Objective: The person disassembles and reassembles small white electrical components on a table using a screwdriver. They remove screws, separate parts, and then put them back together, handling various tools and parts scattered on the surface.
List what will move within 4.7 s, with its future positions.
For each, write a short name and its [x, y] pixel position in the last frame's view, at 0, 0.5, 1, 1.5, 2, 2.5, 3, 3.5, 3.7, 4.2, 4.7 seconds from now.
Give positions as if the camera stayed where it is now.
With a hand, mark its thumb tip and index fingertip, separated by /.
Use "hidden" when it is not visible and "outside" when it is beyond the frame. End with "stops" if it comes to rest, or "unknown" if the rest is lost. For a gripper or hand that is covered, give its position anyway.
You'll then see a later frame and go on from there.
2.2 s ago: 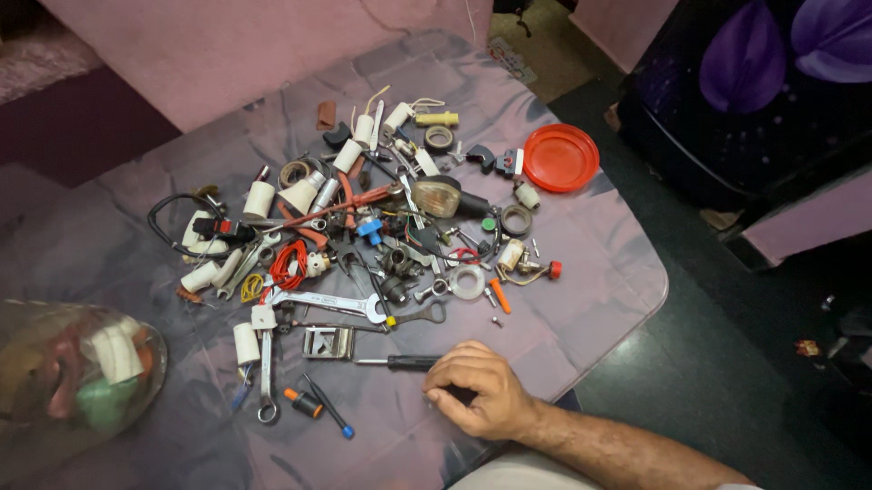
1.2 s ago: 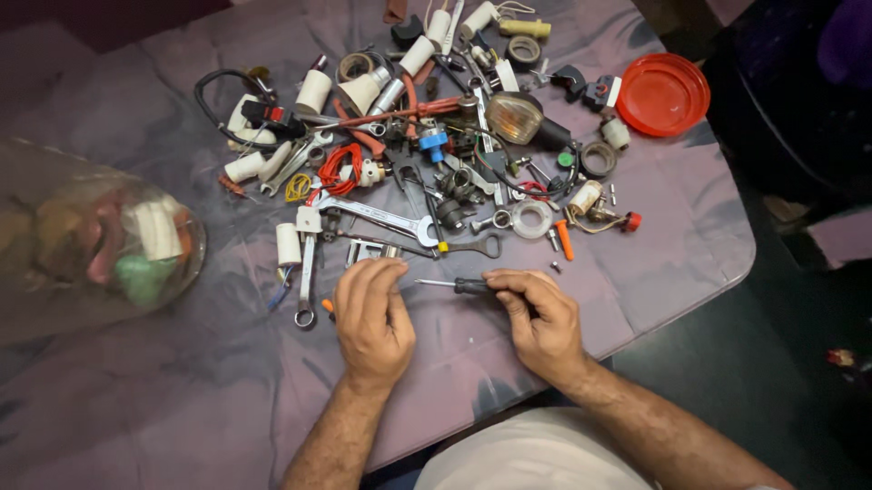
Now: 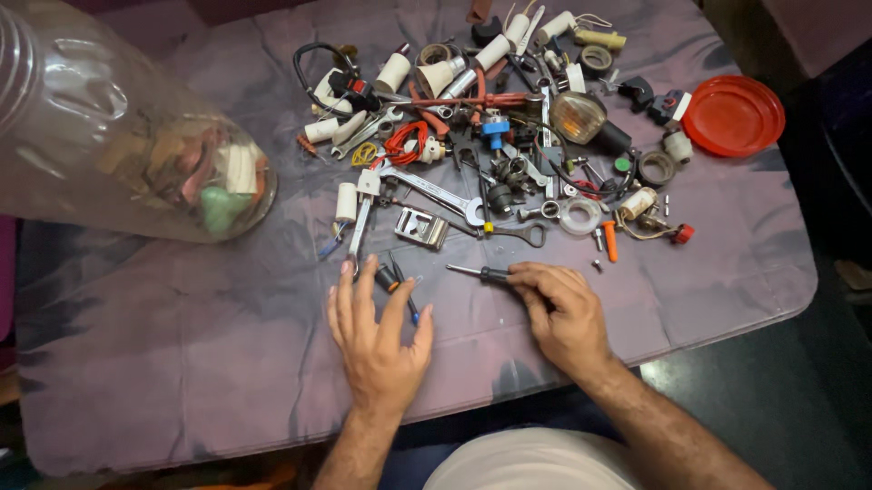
left hand: [426, 308]/[409, 282] [429, 284]/[422, 266] [423, 265]/[415, 258] [458, 204]/[460, 196] [519, 296]/[538, 284] [498, 263]/[514, 249] [495, 249]/[505, 235] [508, 262]/[512, 249] [511, 265]/[513, 248] [519, 273]/[520, 261] [524, 274]/[523, 262]
right hand: [519, 288]/[516, 279] [508, 301]/[512, 284] [500, 304]/[505, 286] [496, 305]/[502, 288] [499, 309]/[505, 269] [496, 303]/[502, 274] [495, 297]/[504, 270] [525, 269]/[534, 260] [524, 271]/[533, 266] [529, 278]/[535, 272] [538, 272]/[539, 273]

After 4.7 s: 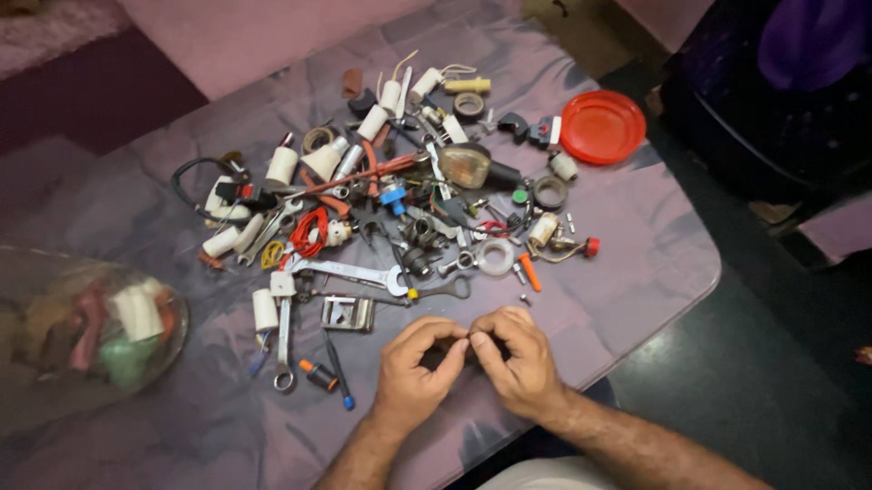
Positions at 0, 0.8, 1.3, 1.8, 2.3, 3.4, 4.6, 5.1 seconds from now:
white cylindrical capacitor with blue wires: [264, 309] [264, 309] [264, 309] [264, 309] [264, 309] [264, 309] [251, 364] [250, 340]
left hand: [463, 342]/[459, 331] [464, 349]/[457, 329] [462, 348]/[458, 333] [450, 344]/[443, 333] [138, 406]/[107, 393] [257, 380]/[236, 373] [181, 384]/[170, 390] [178, 378]/[177, 383]
right hand: [475, 336]/[477, 336] [477, 338]/[479, 340] [475, 341]/[479, 342] [476, 346]/[476, 331] [471, 351]/[475, 335] [459, 362]/[460, 339] stops

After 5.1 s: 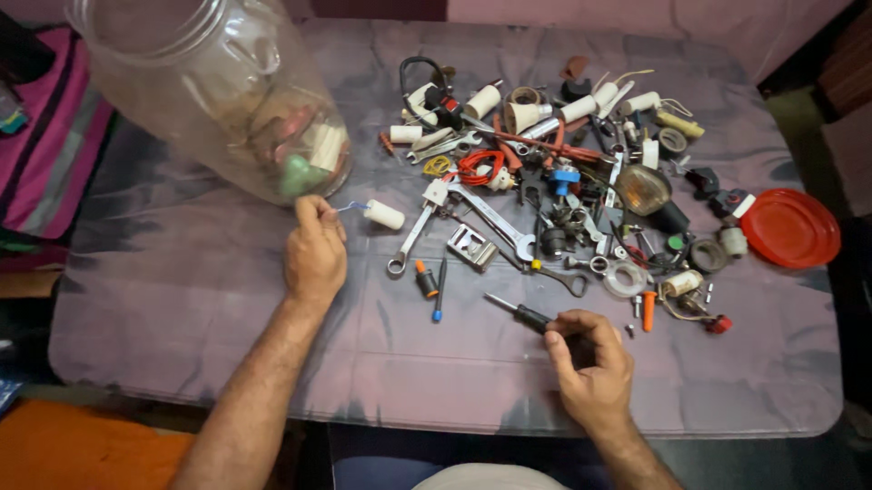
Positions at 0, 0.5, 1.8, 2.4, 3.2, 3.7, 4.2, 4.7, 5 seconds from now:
white cylindrical capacitor with blue wires: [384, 215] [513, 141] [489, 291] [497, 260] [483, 257] [486, 256] [487, 258] [495, 269] [495, 265]
left hand: [333, 207]/[329, 209] [466, 116]/[465, 118] [519, 233]/[514, 208] [531, 245]/[528, 244] [519, 228]/[520, 229] [514, 234]/[517, 246] [515, 240]/[521, 248] [512, 233]/[522, 241] [516, 241]/[521, 246]
right hand: [553, 334]/[564, 319] [551, 334]/[562, 320] [547, 255]/[553, 226] [551, 221]/[560, 211] [538, 237]/[530, 243] [545, 236]/[540, 235] [551, 226]/[550, 229] [538, 231]/[537, 231] [532, 237]/[530, 232]

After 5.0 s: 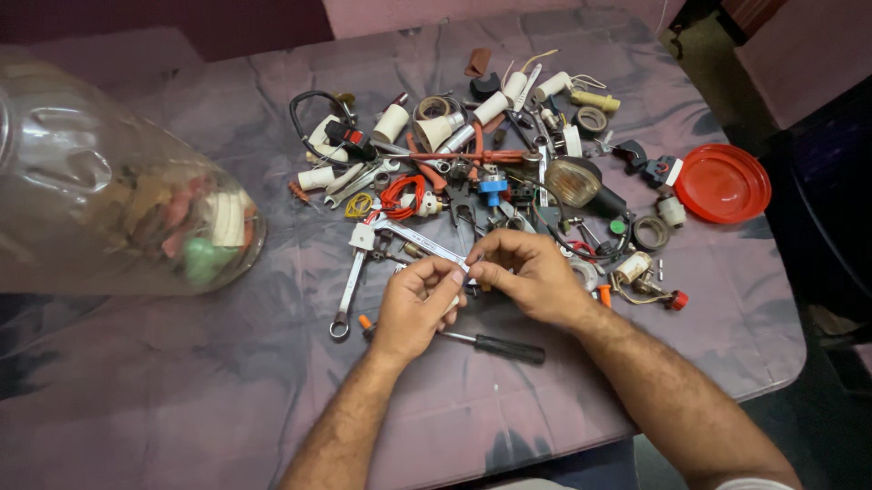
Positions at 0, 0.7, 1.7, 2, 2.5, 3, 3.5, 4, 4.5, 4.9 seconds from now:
white cylindrical capacitor with blue wires: [444, 299] [455, 292] [464, 276] [446, 290] [458, 294] [459, 285] [447, 284] [451, 289] [447, 288] [453, 279]
left hand: [458, 276]/[464, 278] [450, 273]/[467, 272] [463, 281]/[471, 256] [469, 290]/[451, 267] [477, 293]/[460, 268] [471, 279]/[472, 258] [477, 289]/[456, 251] [477, 282]/[455, 268] [468, 282]/[451, 267] [469, 279]/[461, 258]
right hand: [473, 270]/[470, 263] [483, 260]/[479, 257] [496, 251]/[490, 248] [477, 257]/[475, 256] [481, 257]/[479, 255] [493, 257]/[492, 258] [483, 253]/[481, 252] [488, 256]/[484, 255] [495, 246]/[478, 250] [501, 241]/[485, 243]

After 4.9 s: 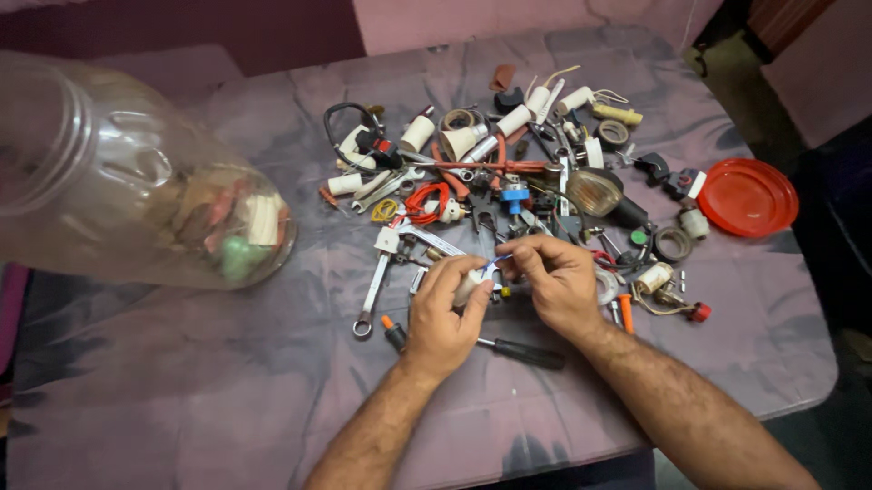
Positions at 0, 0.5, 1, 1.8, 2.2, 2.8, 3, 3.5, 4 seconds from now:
white cylindrical capacitor with blue wires: [471, 284] [463, 284] [455, 284] hidden hidden outside outside outside outside
left hand: [487, 285]/[479, 264] [474, 282]/[481, 267] [486, 288]/[467, 264] [471, 270]/[469, 263] [446, 310]/[435, 301] outside outside outside outside
right hand: [518, 249]/[502, 251] [510, 254]/[497, 258] [502, 264]/[506, 258] [517, 252]/[513, 250] [491, 269]/[489, 268] [218, 476]/[227, 475] outside outside outside

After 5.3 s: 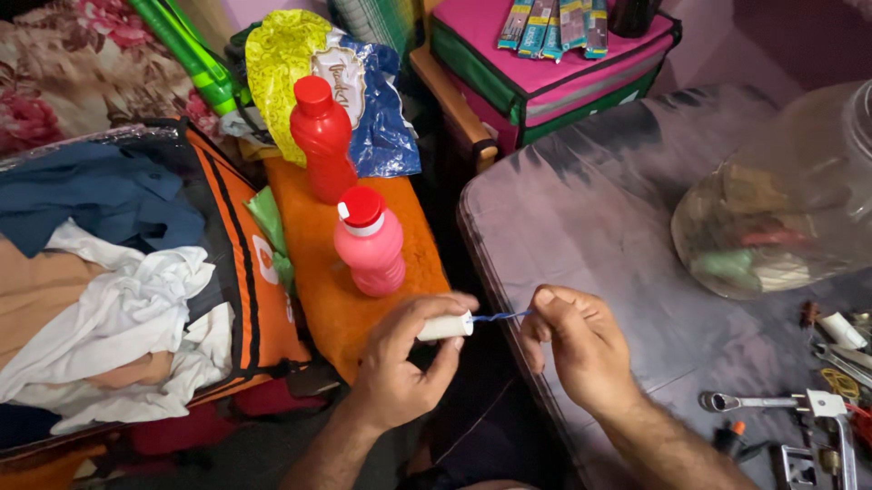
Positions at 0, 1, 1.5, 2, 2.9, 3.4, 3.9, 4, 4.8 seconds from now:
white cylindrical capacitor with blue wires: [444, 327] [525, 308] [494, 285] [498, 284] [499, 286] [496, 288] [508, 293] [512, 294] outside
left hand: [459, 336]/[461, 307] [522, 322]/[524, 285] [484, 283]/[506, 280] [489, 284]/[509, 281] [491, 287]/[509, 280] [488, 289]/[507, 281] [501, 295]/[517, 285] [506, 296]/[518, 281] outside
right hand: [548, 293]/[549, 337] [535, 318]/[534, 287] [718, 415]/[722, 371] [722, 417]/[714, 394] [820, 363]/outside [818, 361]/[832, 347] outside outside outside

